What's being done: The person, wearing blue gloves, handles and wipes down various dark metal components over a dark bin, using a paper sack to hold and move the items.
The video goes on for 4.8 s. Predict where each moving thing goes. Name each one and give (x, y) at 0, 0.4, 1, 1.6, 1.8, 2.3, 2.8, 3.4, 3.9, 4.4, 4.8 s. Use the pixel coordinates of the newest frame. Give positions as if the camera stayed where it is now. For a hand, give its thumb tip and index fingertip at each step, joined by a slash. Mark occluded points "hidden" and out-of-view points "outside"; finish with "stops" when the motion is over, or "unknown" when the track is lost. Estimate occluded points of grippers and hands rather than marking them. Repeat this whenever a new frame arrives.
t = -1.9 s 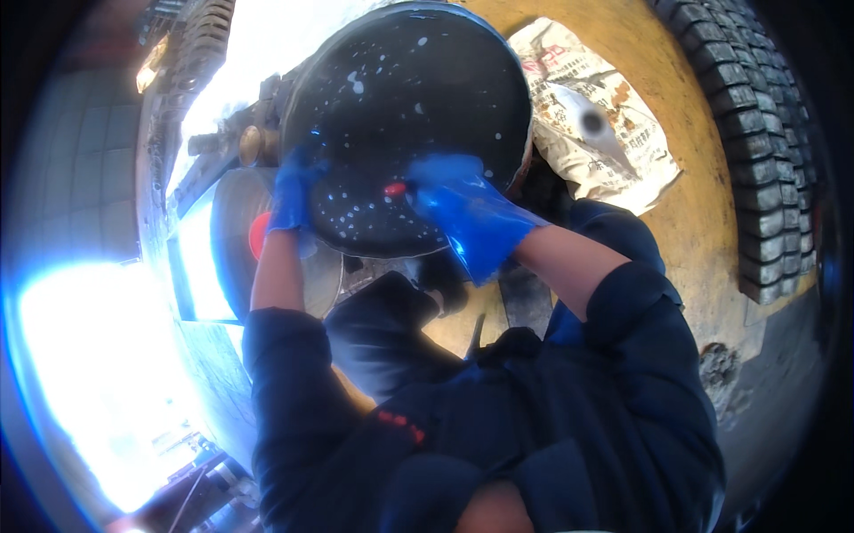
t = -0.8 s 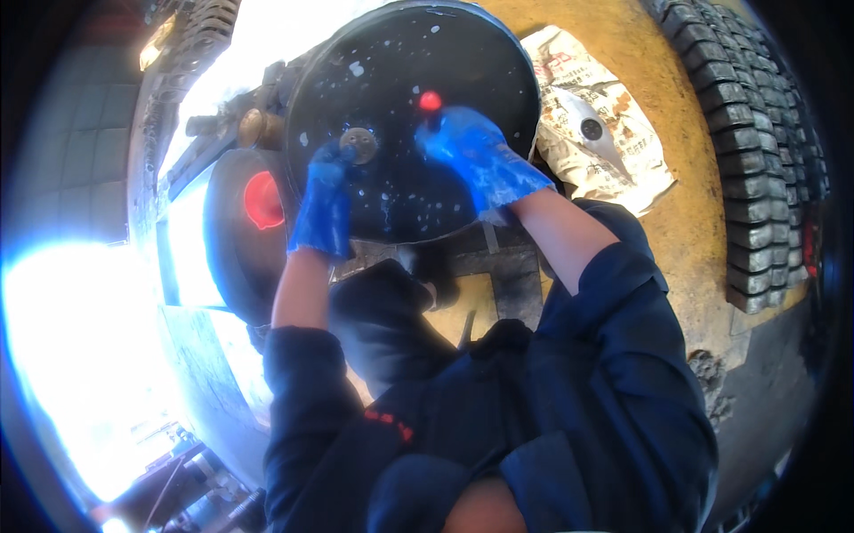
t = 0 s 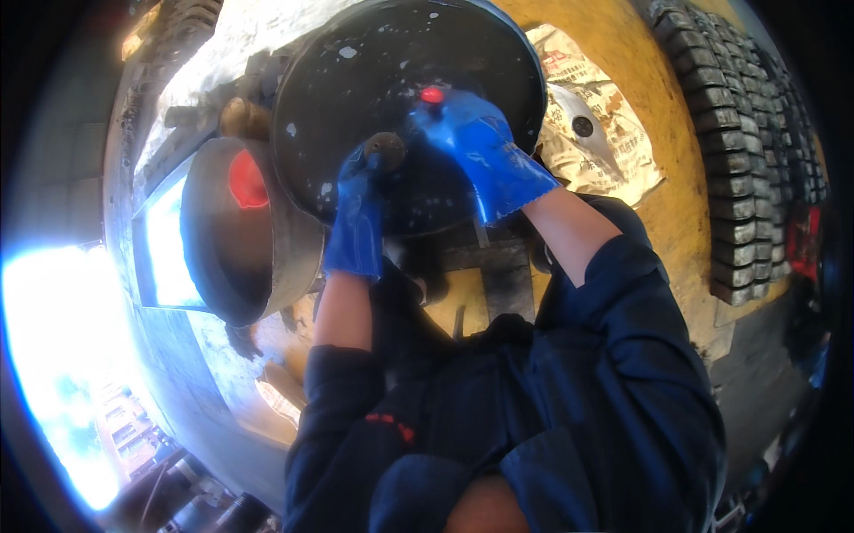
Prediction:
paintbrush with red-tipped black handle: (431, 111) (399, 144) (432, 115) (411, 119) (411, 116) (411, 119) (398, 138) (406, 120) (404, 131) (403, 121) (412, 113)
short cylindrical metal part: (384, 151) (378, 149) (365, 150) (373, 146) (374, 145) (379, 148) (373, 153) (372, 154) (380, 150) (373, 157) (382, 156)
left hand: (374, 146)/(378, 137) (359, 150)/(370, 145) (351, 146)/(363, 138) (362, 146)/(372, 137) (364, 143)/(374, 134) (369, 146)/(378, 138) (364, 150)/(366, 141) (358, 154)/(361, 143) (372, 151)/(380, 140) (359, 150)/(364, 144) (376, 147)/(381, 140)
right hand: (417, 118)/(429, 118) (385, 152)/(380, 137) (413, 122)/(423, 122) (397, 126)/(414, 126) (393, 126)/(411, 129) (397, 130)/(416, 130) (386, 149)/(405, 148) (388, 135)/(408, 139) (393, 146)/(415, 147) (388, 140)/(407, 144) (395, 127)/(412, 132)

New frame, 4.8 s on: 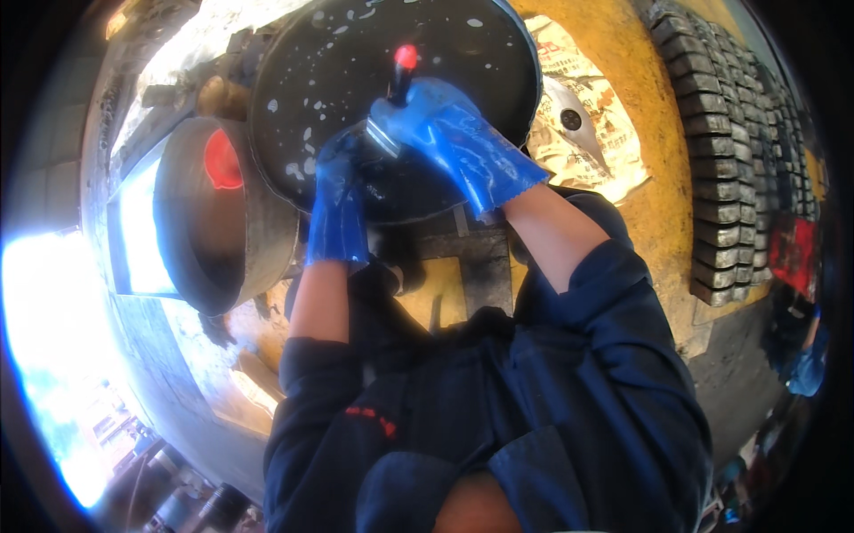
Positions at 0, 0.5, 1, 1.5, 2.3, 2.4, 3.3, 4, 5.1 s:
paintbrush with red-tipped black handle: (396, 96) (373, 115) (383, 114) (389, 118) (387, 136) (380, 140) (406, 121) (408, 111) (387, 126)
short cylindrical metal part: (362, 141) (354, 149) (361, 144) (357, 140) (363, 151) (354, 146) (366, 136) (373, 163) (369, 164)
left hand: (356, 132)/(361, 124) (347, 139)/(352, 132) (352, 143)/(357, 132) (339, 138)/(345, 131) (352, 142)/(364, 146) (347, 144)/(357, 138) (359, 147)/(356, 135) (358, 153)/(366, 147) (379, 166)/(382, 150)
right hand: (378, 110)/(395, 116) (360, 128)/(380, 137) (380, 126)/(403, 134) (381, 126)/(391, 122) (377, 140)/(383, 131) (374, 149)/(371, 137) (394, 129)/(388, 117) (397, 116)/(391, 108) (371, 148)/(369, 139)

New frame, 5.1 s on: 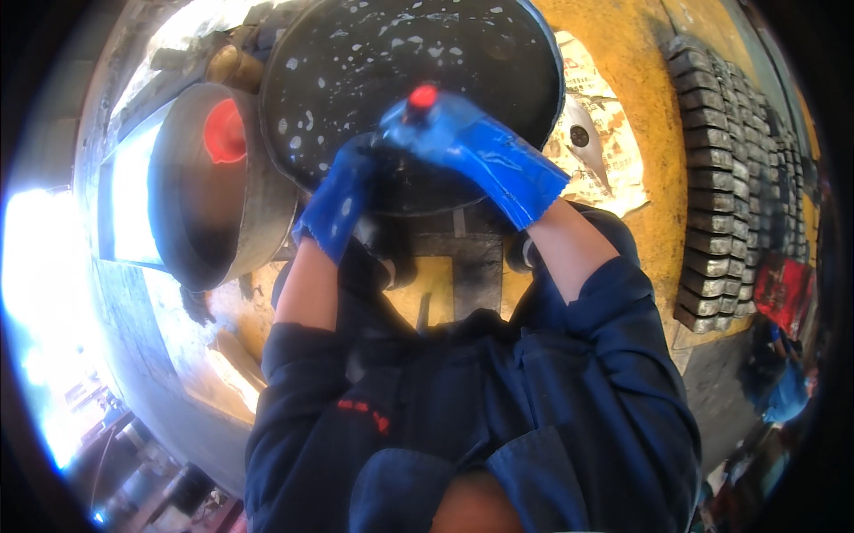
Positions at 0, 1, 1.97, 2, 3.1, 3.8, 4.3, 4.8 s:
paintbrush with red-tipped black handle: (414, 116) (436, 83) (485, 65) (491, 63) (485, 113) (482, 73) (448, 89) (402, 130)
short cylindrical metal part: (384, 152) (340, 119) hidden hidden hidden hidden hidden hidden
short cylindrical metal part: hidden hidden hidden hidden hidden (405, 99) (369, 117) (379, 143)
left hand: (394, 155)/(399, 139) (338, 119)/(348, 97) (383, 90)/(375, 67) (377, 108)/(365, 83) (495, 64)/(496, 49) (426, 119)/(423, 110) (357, 122)/(355, 108) (387, 142)/(381, 124)
right hand: (395, 135)/(392, 126) (435, 86)/(441, 81) (482, 73)/(486, 77) (487, 66)/(492, 73) (486, 119)/(491, 119) (456, 80)/(452, 87) (433, 90)/(442, 96) (394, 133)/(403, 130)

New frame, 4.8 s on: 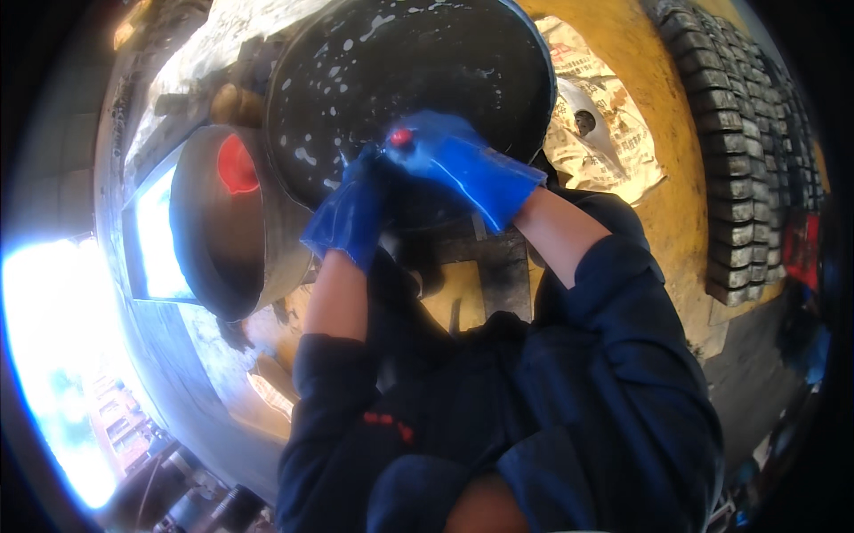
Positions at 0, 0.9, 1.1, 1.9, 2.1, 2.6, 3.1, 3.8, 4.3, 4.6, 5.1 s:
paintbrush with red-tipped black handle: (400, 145) (459, 97) (457, 93) (436, 98) (421, 119) (410, 108) (381, 151) (456, 89) (482, 76) (476, 73) (481, 79)
short cylindrical metal part: (383, 160) (395, 142) (400, 127) (388, 150) (386, 156) (358, 134) hidden hidden hidden hidden hidden
left hand: (391, 158)/(382, 141) (385, 164)/(380, 137) (393, 151)/(387, 128) (397, 138)/(398, 121) (395, 136)/(398, 120) (368, 133)/(366, 109) (525, 40)/(534, 25) (366, 147)/(343, 116) (361, 152)/(330, 125) (337, 142)/(315, 112) (355, 135)/(338, 110)
right hand: (393, 150)/(401, 145) (440, 98)/(455, 104) (411, 112)/(415, 126) (413, 105)/(420, 115) (398, 129)/(405, 132) (403, 111)/(408, 104) (396, 154)/(390, 150) (453, 93)/(453, 91) (476, 82)/(465, 80) (470, 78)/(457, 73) (473, 67)/(465, 91)

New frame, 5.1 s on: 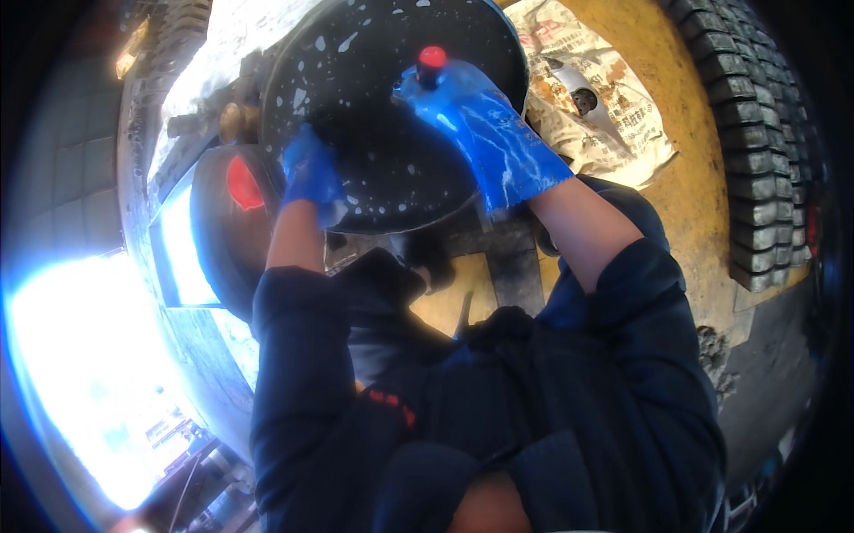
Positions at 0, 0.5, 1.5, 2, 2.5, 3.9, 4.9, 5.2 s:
paintbrush with red-tipped black handle: (427, 77) (402, 80) (398, 75) (397, 75) (388, 80) (385, 105) (402, 116) (414, 96)
short cylindrical metal part: hidden hidden hidden hidden hidden (358, 145) (379, 156) (374, 138)
left hand: (336, 147)/(318, 125) (348, 171)/(334, 148) (430, 185)/(423, 160) (406, 183)/(401, 172) (362, 173)/(362, 165) (346, 154)/(342, 146) (372, 161)/(374, 155) (348, 149)/(360, 139)
right hand: (413, 69)/(417, 92) (383, 91)/(392, 92) (385, 88)/(391, 85) (389, 86)/(397, 82) (380, 92)/(387, 89) (362, 120)/(383, 121) (385, 126)/(404, 123) (384, 111)/(392, 119)

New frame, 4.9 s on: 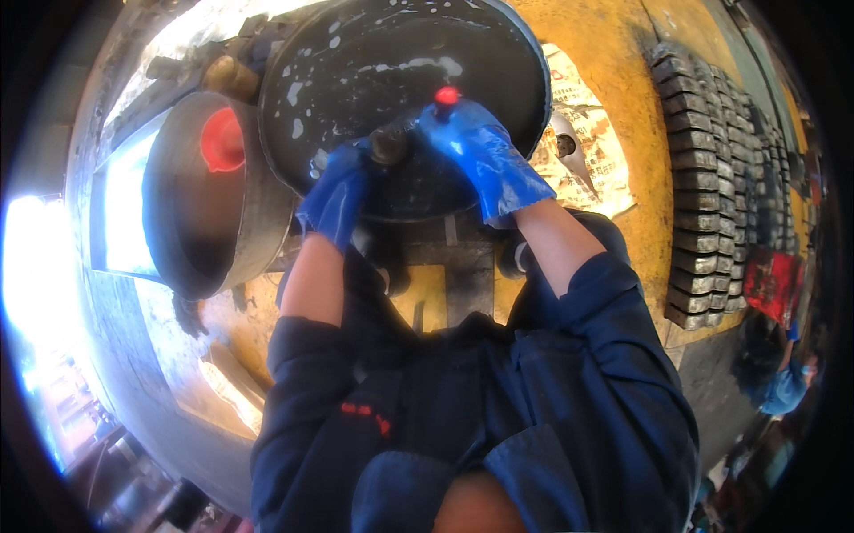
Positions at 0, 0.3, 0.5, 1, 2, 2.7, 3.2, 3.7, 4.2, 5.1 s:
paintbrush with red-tipped black handle: (442, 113) (466, 99) (445, 101) (426, 112) (467, 81) (423, 109) (421, 125) (495, 70) (503, 68) (486, 67)
short cylindrical metal part: (388, 145) (405, 124) (390, 130) (379, 143) hidden (368, 45) hidden hidden hidden hidden
left hand: (382, 148)/(382, 143) (369, 127)/(381, 122) (367, 119)/(378, 112) (364, 116)/(373, 108) (373, 120)/(378, 100) (368, 45)/(363, 44) (555, 33)/(549, 30) (419, 160)/(408, 119) (471, 164)/(472, 144) (490, 172)/(489, 156)
right hand: (427, 116)/(438, 120) (438, 101)/(434, 112) (410, 105)/(413, 118) (388, 119)/(386, 119) (449, 84)/(445, 88) (424, 122)/(425, 120) (426, 145)/(420, 140) (487, 71)/(482, 73) (479, 63)/(479, 69) (476, 71)/(470, 75)

